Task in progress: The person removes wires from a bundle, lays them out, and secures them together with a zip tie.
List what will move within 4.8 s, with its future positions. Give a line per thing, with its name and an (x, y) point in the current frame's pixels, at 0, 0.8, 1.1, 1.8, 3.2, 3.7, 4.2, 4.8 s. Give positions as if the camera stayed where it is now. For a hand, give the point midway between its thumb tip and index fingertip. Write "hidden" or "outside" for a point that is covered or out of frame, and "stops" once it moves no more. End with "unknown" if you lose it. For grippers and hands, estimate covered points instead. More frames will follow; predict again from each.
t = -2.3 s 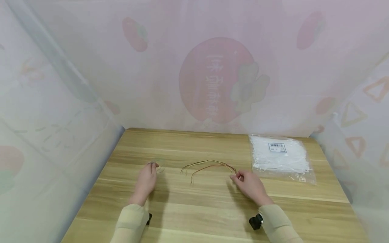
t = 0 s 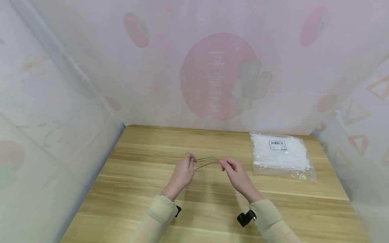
thin green wire: (201, 165) (220, 164) (231, 164) (220, 167) (211, 152) (213, 157) (216, 162) (217, 161)
left hand: (190, 159) (184, 168) (166, 167) (158, 177) (203, 164) (209, 158) (202, 166) (196, 163)
right hand: (216, 165) (223, 164) (236, 159) (233, 161) (221, 156) (216, 161) (223, 165) (231, 160)

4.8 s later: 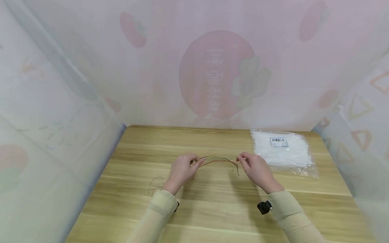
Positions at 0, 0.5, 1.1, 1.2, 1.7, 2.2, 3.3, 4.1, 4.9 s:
thin green wire: (218, 160) (219, 160) (218, 159) (219, 159) (221, 156) (218, 154) (216, 152) (214, 158) (214, 158)
left hand: (197, 162) (189, 162) (187, 164) (187, 163) (189, 164) (181, 160) (177, 158) (173, 163) (178, 168)
right hand: (231, 158) (233, 157) (234, 159) (236, 158) (242, 155) (245, 159) (248, 158) (238, 161) (238, 168)

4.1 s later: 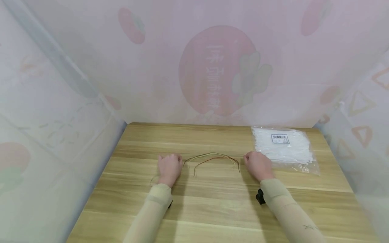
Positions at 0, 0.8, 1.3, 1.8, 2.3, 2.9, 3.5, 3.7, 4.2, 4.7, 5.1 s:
thin olive wire: (155, 180) (155, 180) (157, 178) (159, 177) (161, 176) (161, 178) (169, 170) (172, 167) (183, 161) (207, 159) (215, 159)
left hand: (175, 161) (179, 165) (167, 163) (152, 168) (155, 174) (156, 178) (166, 168) (169, 164) (180, 159) (203, 157) (213, 151)
right hand: (239, 158) (239, 165) (240, 164) (239, 164) (239, 166) (237, 168) (232, 167) (232, 166) (225, 167) (206, 159) (209, 153)

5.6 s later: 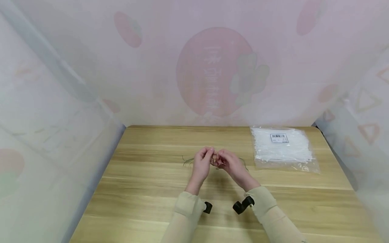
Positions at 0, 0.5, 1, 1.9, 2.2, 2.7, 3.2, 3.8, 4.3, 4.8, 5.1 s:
left hand: (210, 150) (208, 152) (211, 160) (201, 164) (202, 166) (197, 165) (197, 164) (193, 167) (185, 168) (183, 166) (185, 163)
right hand: (212, 155) (212, 155) (221, 162) (231, 162) (232, 163) (231, 161) (235, 160) (235, 162) (229, 160) (226, 157) (229, 155)

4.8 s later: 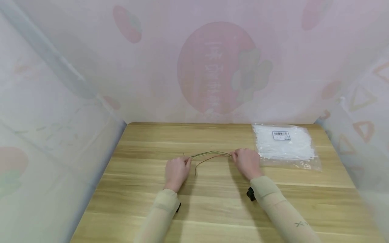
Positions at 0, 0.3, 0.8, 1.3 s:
right hand: (227, 155) (230, 153) (232, 157) (234, 159)

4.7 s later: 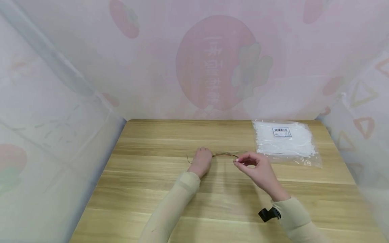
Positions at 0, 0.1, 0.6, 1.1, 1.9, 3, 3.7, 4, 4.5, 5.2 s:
bunch of red, yellow and green wires: (219, 155) (219, 155) (221, 159) (221, 161) (223, 163) (223, 163) (223, 163) (223, 163) (223, 163) (224, 168)
white zip tie: (235, 159) (231, 164) (222, 170) (219, 165) (220, 160) (225, 156) stops
left hand: (202, 157) (202, 157) (208, 157) (211, 157) (215, 149) (217, 151) (218, 152) stops
right hand: (231, 162) (227, 167) (220, 176) (215, 168) (216, 165) (221, 155) stops

